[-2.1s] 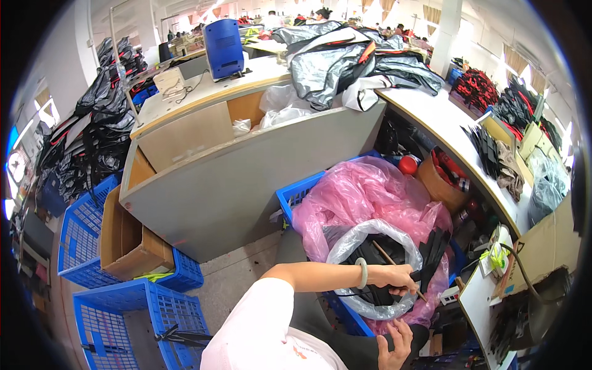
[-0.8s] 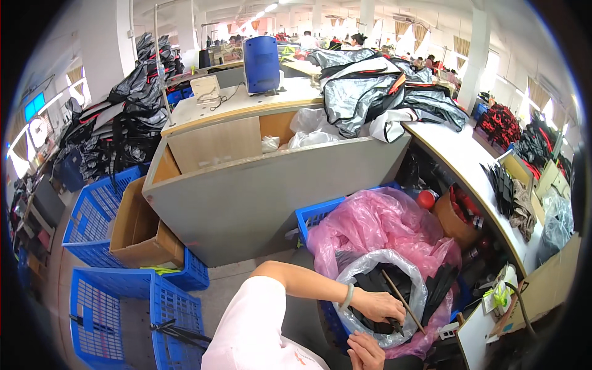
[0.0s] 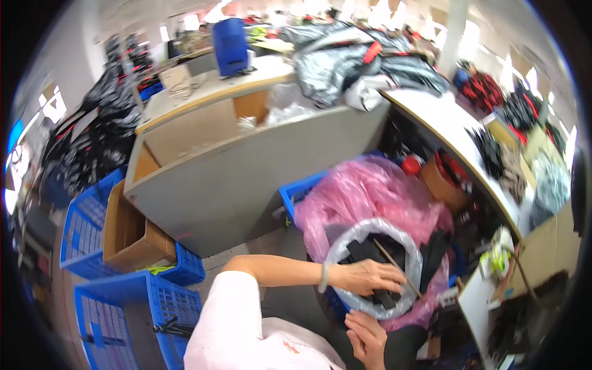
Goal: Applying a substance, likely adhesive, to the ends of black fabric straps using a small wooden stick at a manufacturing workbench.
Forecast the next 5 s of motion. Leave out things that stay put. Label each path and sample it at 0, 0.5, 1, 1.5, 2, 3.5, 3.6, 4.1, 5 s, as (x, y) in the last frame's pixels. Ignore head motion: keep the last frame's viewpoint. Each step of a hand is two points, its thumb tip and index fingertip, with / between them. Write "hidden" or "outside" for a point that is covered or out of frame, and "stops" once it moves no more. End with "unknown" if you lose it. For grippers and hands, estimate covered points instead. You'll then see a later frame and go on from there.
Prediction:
long black fabric strap: (372, 276) (364, 275) (362, 277) (363, 271) (366, 262) (389, 277) (393, 276) (387, 275) (381, 265)
left hand: (376, 288)/(399, 289) (369, 282)/(388, 279) (364, 285)/(386, 283) (371, 282)/(386, 278) (383, 245)/(391, 252) (375, 295)/(375, 300) (375, 298)/(378, 299) (377, 298)/(382, 286) (340, 273)/(337, 273)
right hand: (351, 330)/(351, 322) (349, 324)/(353, 313) (348, 323)/(350, 315) (358, 309)/(359, 303) (387, 274)/(392, 264) (394, 266)/(394, 268) (393, 268)/(393, 268) (396, 270)/(395, 271) (343, 281)/(353, 271)

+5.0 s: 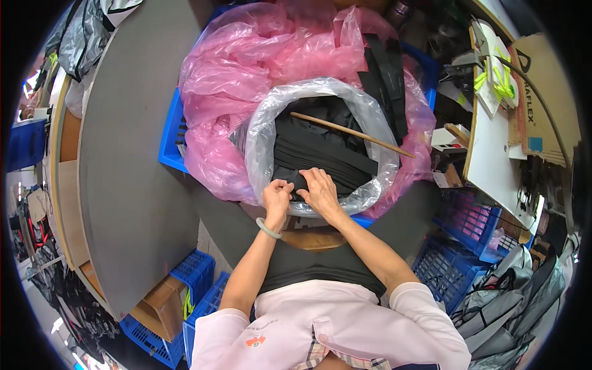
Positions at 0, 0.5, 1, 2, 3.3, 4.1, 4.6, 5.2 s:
short black fabric sleeve: (294, 181) (302, 182) (312, 197) (325, 223) (333, 206) (325, 180) (325, 165) (307, 159)
left hand: (293, 183)/(290, 185) (277, 173)/(275, 176) (316, 199)/(309, 179) (324, 212)/(331, 211) (325, 197)/(327, 194) (318, 182)/(326, 177) (324, 164)/(330, 175) (313, 172)/(316, 181)
right hand: (303, 191)/(305, 173) (321, 210)/(317, 188) (339, 195)/(336, 192) (347, 208)/(346, 202) (338, 203)/(341, 208) (341, 184)/(356, 170) (336, 181)/(354, 173) (328, 178)/(332, 162)

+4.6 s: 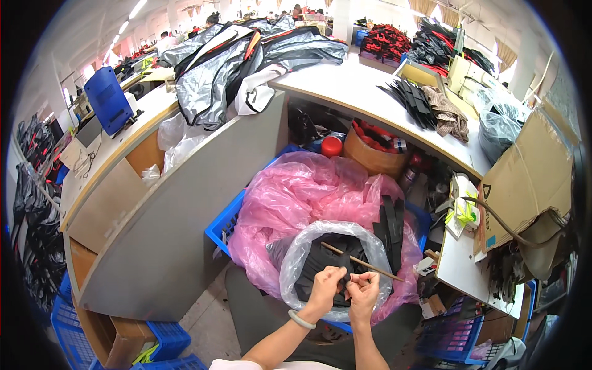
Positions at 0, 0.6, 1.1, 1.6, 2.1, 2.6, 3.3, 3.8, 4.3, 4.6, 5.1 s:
short black fabric sleeve: (344, 271) (337, 262) (342, 277) (336, 282) (337, 275) (340, 283) (344, 277) (340, 279) (321, 279) (327, 280) (323, 284)
left hand: (344, 270)/(345, 279) (339, 269)/(338, 277) (336, 270)/(333, 282) (331, 274)/(330, 280) (333, 277)/(336, 273) (333, 282)/(341, 275) (325, 276)/(338, 271) (330, 267)/(343, 266) (331, 271)/(337, 271) (320, 260)/(326, 274) (316, 259)/(317, 274)
right hand: (350, 282)/(362, 278) (346, 276)/(351, 267) (351, 284)/(354, 273) (342, 282)/(344, 278) (346, 277)/(348, 271) (347, 283)/(352, 278) (353, 281)/(347, 274) (340, 287)/(333, 295) (316, 286)/(314, 292) (327, 282)/(323, 303) (321, 286)/(316, 295)

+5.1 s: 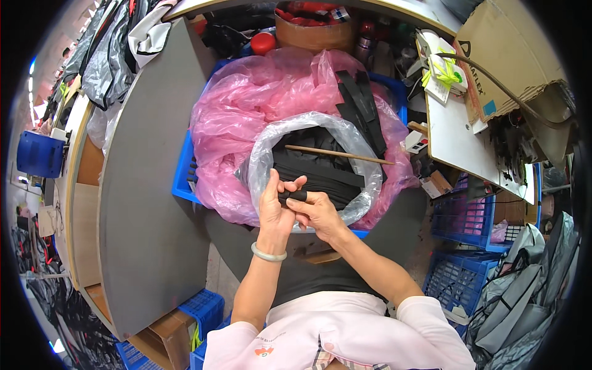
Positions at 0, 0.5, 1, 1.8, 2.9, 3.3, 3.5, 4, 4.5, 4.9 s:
wooden stick: (339, 154) (339, 154) (339, 154) (339, 154) (276, 219) (271, 221) (269, 224) (263, 226) (243, 206) (231, 187)
short black fabric sleeve: (292, 197) (282, 185) (284, 197) (245, 192) (219, 181) (197, 185) (187, 192) (186, 193) (156, 201) (202, 197)
left hand: (273, 171)/(280, 188) (294, 172)/(294, 192) (282, 174)/(289, 181) (247, 174)/(252, 187) (216, 163)/(229, 184) (182, 177)/(216, 182) (174, 182)/(207, 185) (194, 183)/(217, 209) (178, 187)/(192, 204) (226, 196)/(232, 215)
right hand: (291, 201)/(290, 213) (300, 209)/(294, 202) (306, 221)/(290, 205) (315, 182)/(314, 175) (303, 241)/(294, 229) (304, 252)/(291, 241) (306, 257)/(292, 245) (291, 260)/(282, 245) (284, 236)/(270, 221) (269, 227)/(262, 213)

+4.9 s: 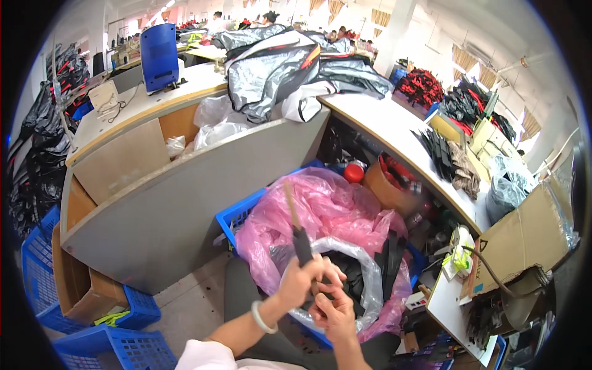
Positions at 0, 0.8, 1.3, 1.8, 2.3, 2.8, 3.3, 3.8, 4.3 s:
wooden stick: (306, 257) (315, 296) (355, 293) (354, 283) stops
long black fabric strap: (342, 287) (342, 287) (342, 287) (342, 287) (342, 287) (339, 290) (354, 300) (348, 307) (353, 305)
short black fabric sleeve: (303, 250) (294, 243) (284, 227) (341, 281) (305, 301) (301, 287) (321, 275) (325, 298) (312, 286)
left hand: (321, 261)/(315, 274) (312, 254)/(319, 261) (302, 240)/(309, 239) (320, 278)/(338, 261) (312, 292)/(320, 298) (312, 283)/(316, 287) (333, 274)/(340, 271) (338, 298)/(342, 296) (321, 276)/(323, 281)
right hand: (320, 298)/(319, 287) (330, 317)/(327, 308) (363, 303)/(365, 297) (360, 282)/(354, 283) (321, 311)/(321, 311) (334, 285)/(338, 282) (354, 304)/(356, 302) (339, 308)/(350, 304) (347, 308)/(351, 304)

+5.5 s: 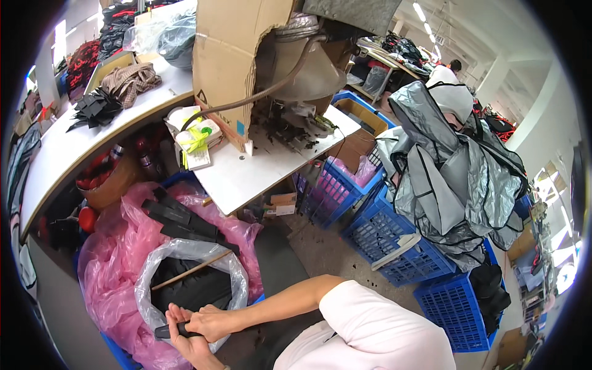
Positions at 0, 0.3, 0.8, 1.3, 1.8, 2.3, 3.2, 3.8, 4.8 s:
long black fabric strap: (190, 328) (190, 331) (197, 318) (201, 328) (219, 345) (201, 312) (189, 261) (181, 238) (181, 238)
short black fabric sleeve: (173, 331) (170, 331) (183, 319) (209, 336) (230, 357) (216, 327) (193, 266) hidden hidden
left hand: (167, 317)/(167, 310) (164, 317)/(163, 310) (174, 303)/(170, 295) (219, 318)/(211, 311) (243, 347)/(251, 339) (217, 321)/(214, 318) (212, 299)/(220, 297) (196, 330)/(195, 328) (196, 356)/(195, 352)
right hand: (209, 340)/(193, 332) (209, 339)/(197, 332) (210, 330)/(205, 323) (212, 332)/(181, 307) (219, 328)/(209, 327) (183, 284)/(179, 279) (184, 257)/(187, 257) (198, 297)/(191, 292) (200, 334)/(196, 329)

